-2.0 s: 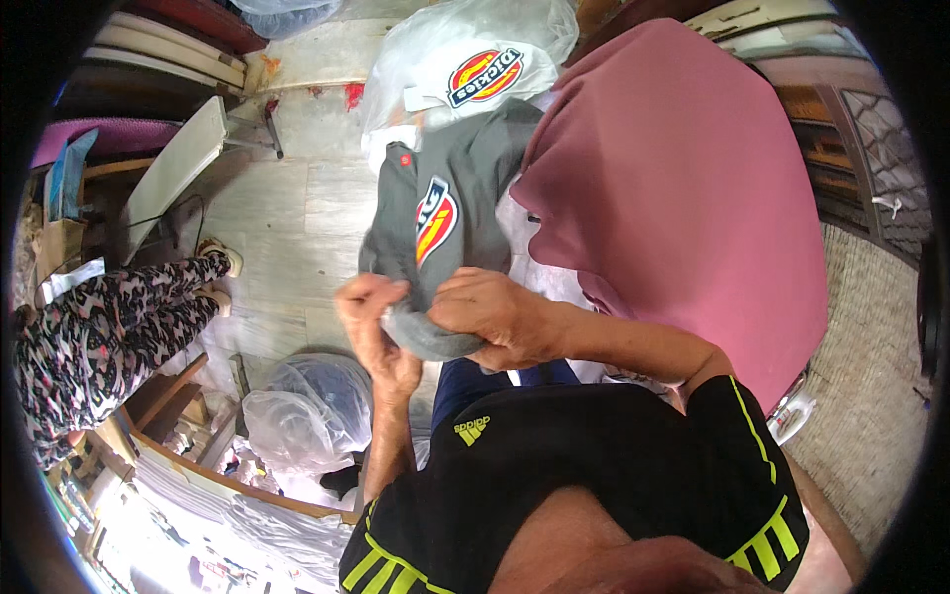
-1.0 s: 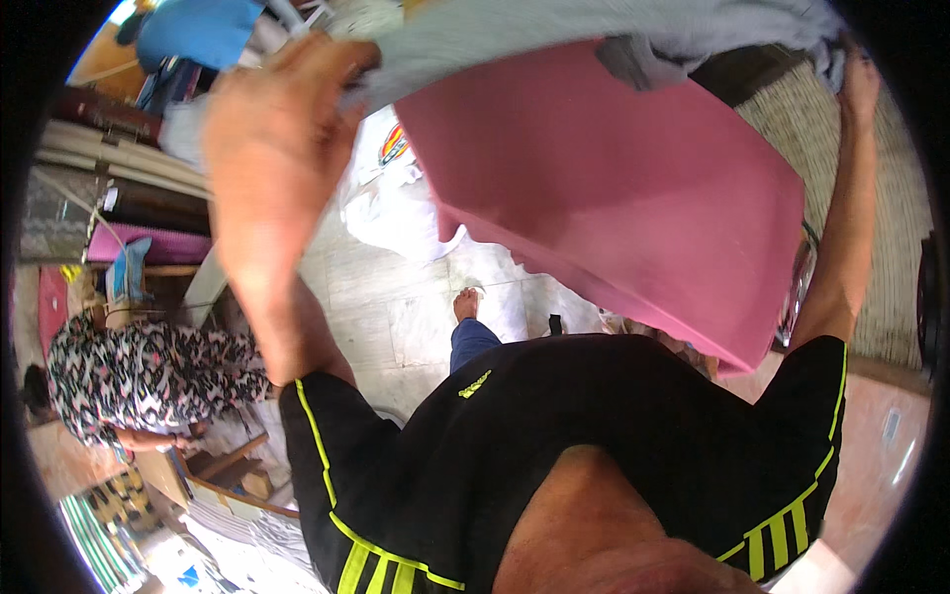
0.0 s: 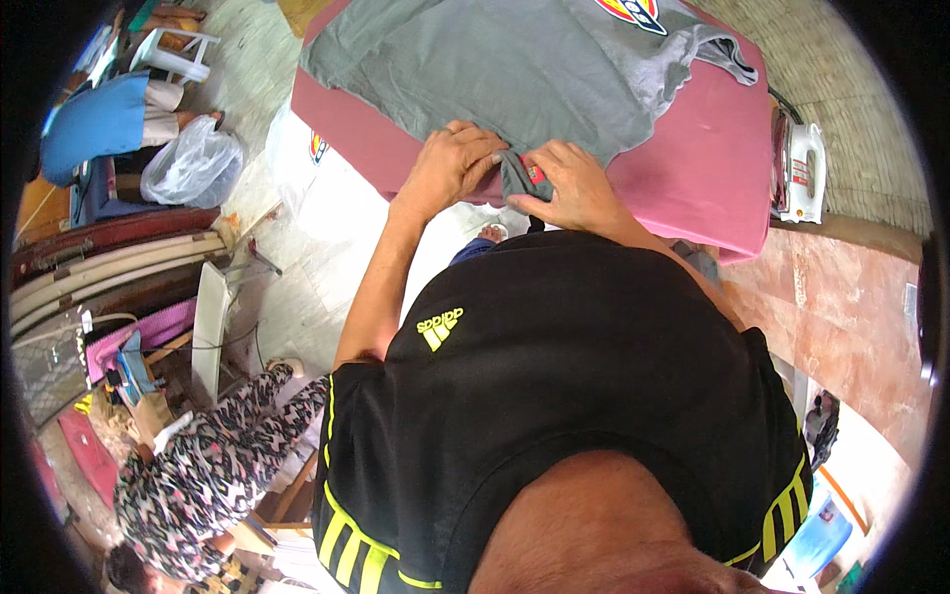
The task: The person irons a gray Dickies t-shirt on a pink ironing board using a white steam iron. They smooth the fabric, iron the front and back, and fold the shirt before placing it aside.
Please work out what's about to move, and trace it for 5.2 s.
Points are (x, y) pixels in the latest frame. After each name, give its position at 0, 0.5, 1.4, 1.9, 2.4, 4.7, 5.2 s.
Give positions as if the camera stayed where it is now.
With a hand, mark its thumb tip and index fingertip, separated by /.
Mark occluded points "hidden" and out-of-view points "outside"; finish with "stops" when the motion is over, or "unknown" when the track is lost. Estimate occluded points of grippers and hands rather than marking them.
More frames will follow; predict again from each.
gray Dickies t-shirt: (505, 71) (521, 30) (585, 0) outside (336, 530) (632, 32) (569, 72)
left hand: (495, 161)/(504, 149) (557, 97)/(555, 97) (417, 55)/(414, 29) unknown
right hand: (522, 197)/(531, 164) (605, 103)/(594, 88) (817, 32)/(807, 6) unknown

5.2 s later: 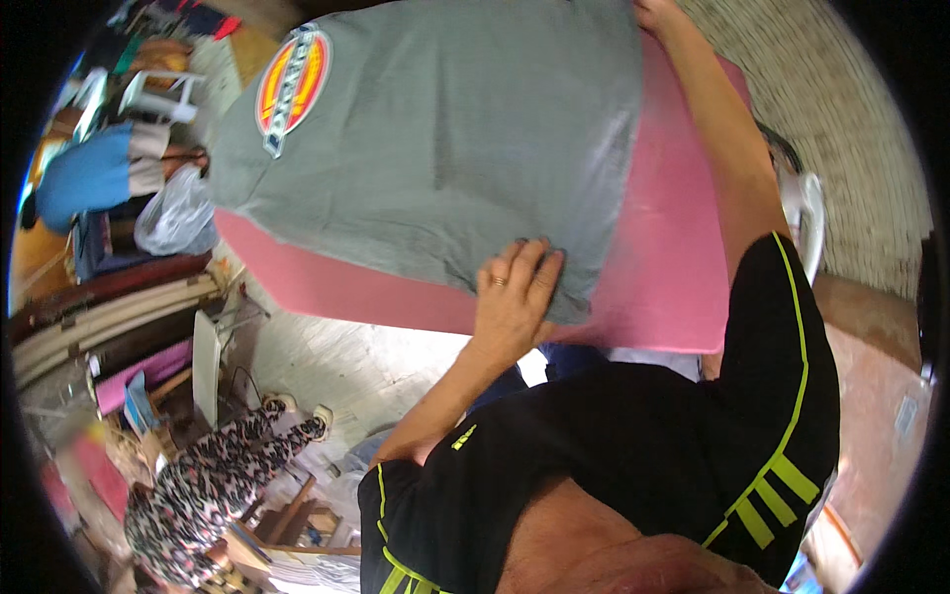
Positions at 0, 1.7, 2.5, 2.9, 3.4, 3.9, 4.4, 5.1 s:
gray Dickies t-shirt: (445, 141) (480, 161) (467, 133) (473, 134) (464, 139) (454, 106) stops
left hand: (546, 310)/(559, 261) (367, 249)/(348, 256) (220, 181)/(217, 198) (219, 176)/(219, 193) (225, 182)/(219, 191) (419, 238)/(388, 169) (414, 231)/(387, 165) (485, 202)/(435, 156)
right hand: outside (581, 136)/(582, 97) (599, 134)/(605, 100) (596, 141)/(603, 107) (609, 141)/(611, 106) (608, 137)/(607, 102) (606, 239)/(637, 199) (634, 100)/(655, 70)

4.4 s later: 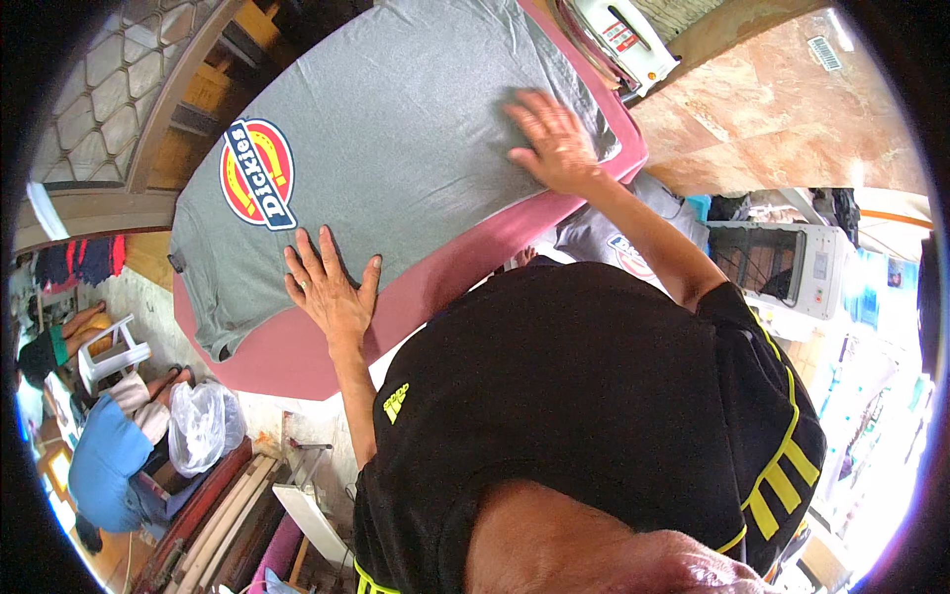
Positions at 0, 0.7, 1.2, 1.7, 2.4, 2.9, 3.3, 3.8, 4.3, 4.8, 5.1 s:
left hand: (376, 257)/(323, 228) (408, 199)/(350, 197) (251, 277)/(222, 314) (249, 299)/(218, 333) (246, 302)/(218, 332) (246, 296)/(218, 327) (245, 294)/(217, 325) (245, 291)/(217, 323) (248, 302)/(221, 333) (237, 310)/(212, 337) (234, 312)/(207, 327)
right hand: (508, 156)/(505, 113) (451, 54)/(447, 22) (468, 46)/(463, 19) unknown

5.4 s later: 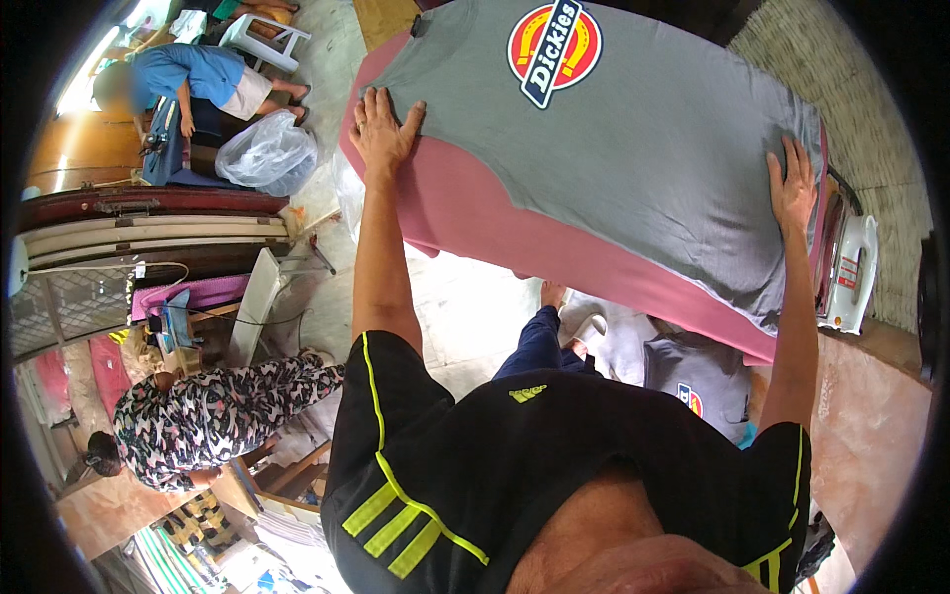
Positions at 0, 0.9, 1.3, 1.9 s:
left hand: (421, 107)/(380, 91) (421, 110)/(380, 93) (474, 76)/(439, 49) (541, 124)/(507, 78)

